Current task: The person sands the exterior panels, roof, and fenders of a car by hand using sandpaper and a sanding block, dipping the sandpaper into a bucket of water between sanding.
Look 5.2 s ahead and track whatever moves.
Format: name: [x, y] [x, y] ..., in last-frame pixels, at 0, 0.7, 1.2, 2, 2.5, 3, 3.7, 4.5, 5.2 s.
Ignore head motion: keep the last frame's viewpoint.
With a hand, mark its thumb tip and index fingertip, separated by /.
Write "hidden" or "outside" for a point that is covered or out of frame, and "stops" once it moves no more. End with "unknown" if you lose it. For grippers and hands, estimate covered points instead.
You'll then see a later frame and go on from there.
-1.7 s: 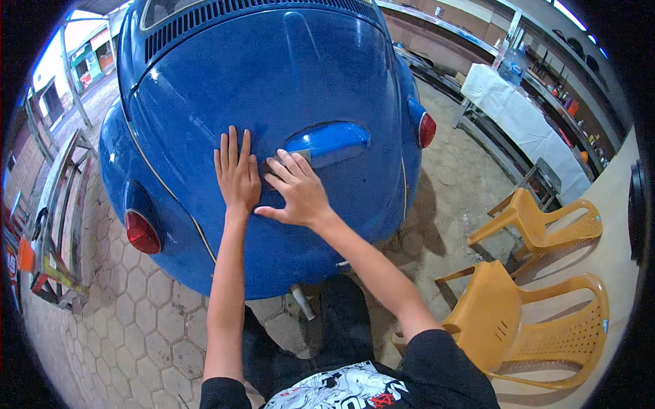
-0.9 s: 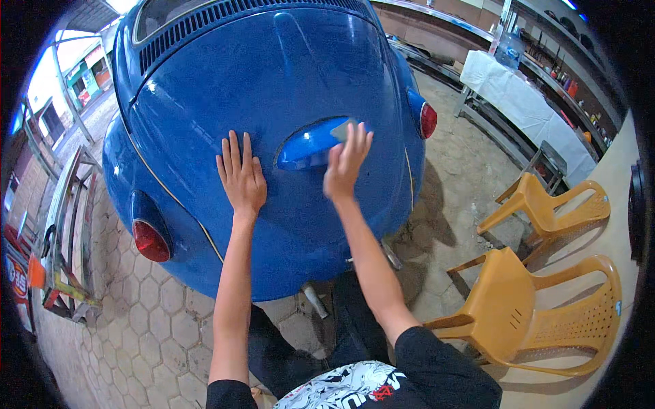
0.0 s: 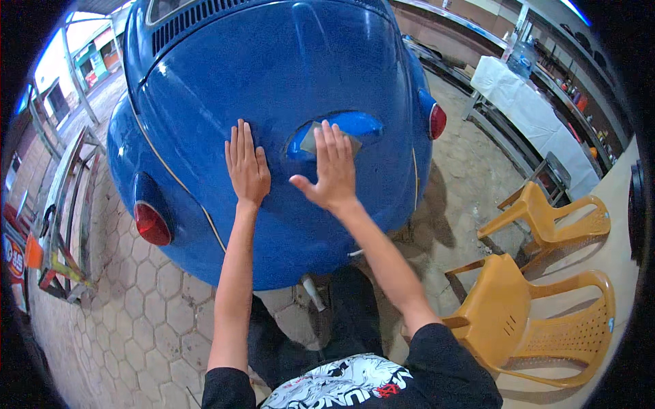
dark gray sandpaper sheet: [330, 145] [285, 160] [315, 73] [207, 165] [196, 167] [180, 164] [233, 198] [236, 204] [284, 197]
left hand: [258, 146]/[246, 124] [209, 195]/[198, 182] [210, 195]/[193, 184] [194, 203]/[190, 188] [215, 155]/[192, 146] [207, 155]/[181, 146] [260, 193]/[224, 178] [230, 244]/[219, 204] [205, 234]/[193, 203]
right hand: [289, 180]/[318, 133] [243, 199]/[263, 148] [280, 82]/[327, 66] [203, 203]/[201, 162] [243, 164]/[240, 133] [240, 174]/[240, 139] [249, 168]/[249, 134] [247, 188]/[238, 168] [263, 209]/[263, 185]

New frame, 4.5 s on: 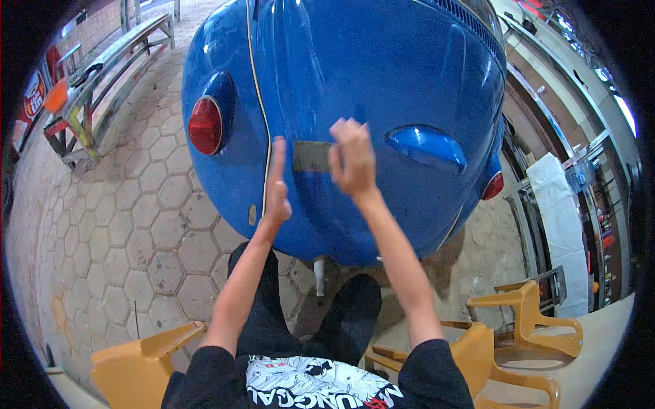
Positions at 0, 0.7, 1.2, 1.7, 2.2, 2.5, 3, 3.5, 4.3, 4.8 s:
dark gray sandpaper sheet: [314, 156] [355, 177] [401, 175] [400, 193] [438, 204] [336, 229] [405, 215] [407, 224] [328, 223] [308, 191]
left hand: [288, 190]/[293, 146] [271, 166]/[269, 130] [332, 132]/[331, 103] [335, 136]/[333, 106] [328, 153]/[326, 123] [320, 158]/[319, 123] [321, 159]/[319, 123] [322, 162]/[318, 122] [311, 230]/[313, 215] [293, 180]/[289, 177]
right hand: [331, 149]/[335, 126] [326, 176]/[340, 155] [382, 169]/[407, 168] [384, 187]/[408, 186] [433, 199]/[446, 201] [305, 222]/[340, 214] [393, 201]/[416, 218] [411, 208]/[423, 226] [327, 235]/[330, 225] [319, 211]/[325, 199]

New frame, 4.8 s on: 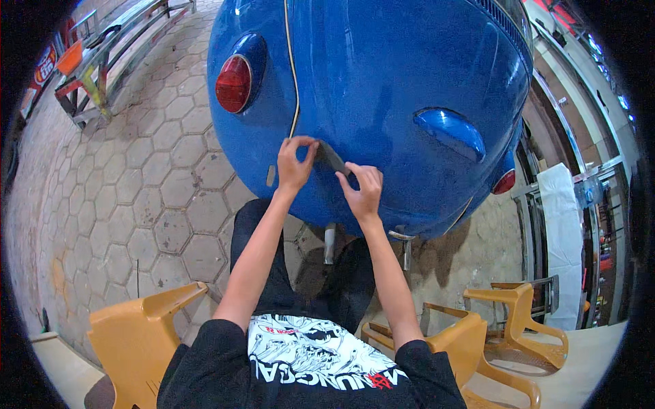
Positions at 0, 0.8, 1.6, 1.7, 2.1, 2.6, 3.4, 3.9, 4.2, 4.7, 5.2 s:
dark gray sandpaper sheet: [331, 157] [341, 159] [323, 144] [326, 155] [339, 197] [319, 157] [337, 190] [347, 201] [375, 207] [444, 202] [446, 177]
left hand: [316, 146]/[312, 143] [349, 149]/[341, 123] [325, 142]/[302, 126] unknown
right hand: [338, 179]/[346, 168] [400, 162]/[414, 147] [395, 166]/[407, 151] [395, 166]/[406, 151] [397, 165]/[408, 150] [395, 167]/[405, 152] [365, 178]/[374, 161] [334, 193]/[357, 188] [370, 204]/[390, 202] [442, 189]/[452, 199] [442, 170]/[459, 171]

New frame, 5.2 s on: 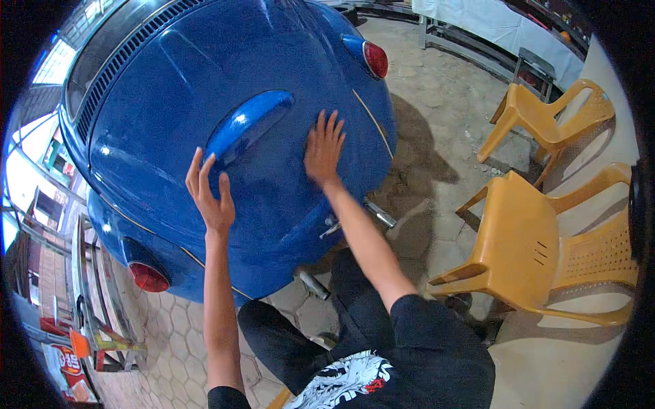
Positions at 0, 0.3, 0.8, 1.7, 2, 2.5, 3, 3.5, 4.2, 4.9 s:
dark gray sandpaper sheet: [321, 134] [320, 126] [347, 89] [354, 117] [351, 117] [302, 92] [251, 73] [256, 69] [212, 106] [243, 152]
left hand: [225, 170]/[216, 153] [229, 148]/[224, 126] [236, 145]/[231, 123] [230, 147]/[226, 127] [231, 145]/[227, 126] unknown
right hand: [313, 133]/[327, 113] [302, 127]/[317, 107] [337, 83]/[351, 77] [346, 127]/[351, 124] [345, 112]/[358, 109] [291, 92]/[298, 72] [251, 81]/[241, 59] [242, 86]/[244, 59] [195, 129]/[209, 80] [253, 147]/[242, 143]

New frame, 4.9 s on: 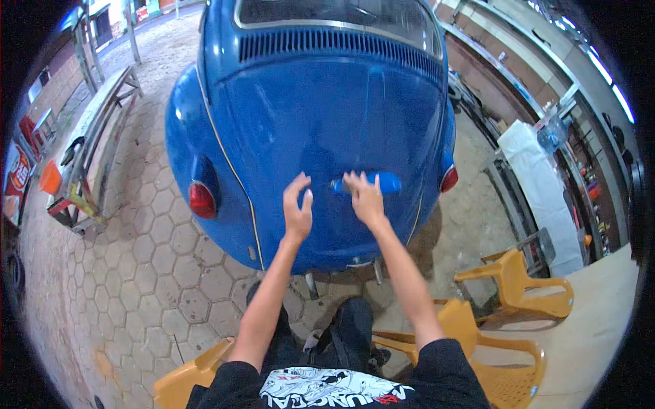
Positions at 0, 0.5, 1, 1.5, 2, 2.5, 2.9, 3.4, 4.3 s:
dark gray sandpaper sheet: [345, 185] [352, 276] [221, 265] [105, 213] [84, 246] [59, 203] [53, 191] [66, 200] [69, 173]
left hand: [309, 193]/[308, 180] [341, 280]/[340, 267] [207, 251]/[208, 248] [95, 214]/[98, 214] [75, 261]/[76, 263] [55, 217]/[55, 218] [52, 199]/[52, 199] [62, 201]/[62, 196] [67, 173]/[71, 173]
right hand: [352, 187]/[346, 176] [351, 277]/[342, 271] [223, 250]/[216, 246] [101, 197]/[108, 188] [83, 234]/[87, 228] [60, 194]/[61, 193] [53, 185]/[55, 184] [69, 201]/[70, 203] [67, 172]/[70, 169]

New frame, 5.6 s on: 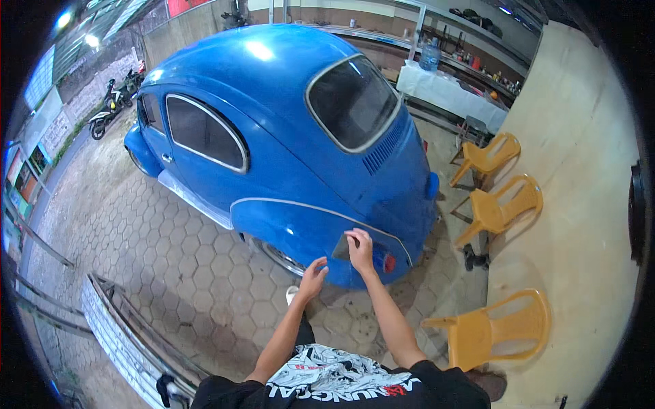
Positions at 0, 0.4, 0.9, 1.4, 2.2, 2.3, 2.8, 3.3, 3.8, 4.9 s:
dark gray sandpaper sheet: [345, 247] [288, 122] [290, 114] [317, 101] [320, 91] hidden hidden hidden hidden hidden
left hand: [326, 268]/[325, 258] [274, 172]/[274, 164] [259, 118]/[258, 110] [261, 124]/[262, 113] [259, 124]/[262, 112] [260, 120]/[260, 110] [244, 129]/[240, 112] [241, 126]/[240, 109] [247, 120]/[246, 106] [264, 138]/[254, 133]
right hand: [348, 237]/[346, 234] [290, 110]/[286, 104] [277, 114]/[279, 103] [308, 70]/[319, 65] [305, 79]/[321, 73] [308, 75]/[324, 70] [271, 102]/[282, 86] [284, 146]/[290, 127] [261, 125]/[266, 103] [309, 179]/[312, 157]

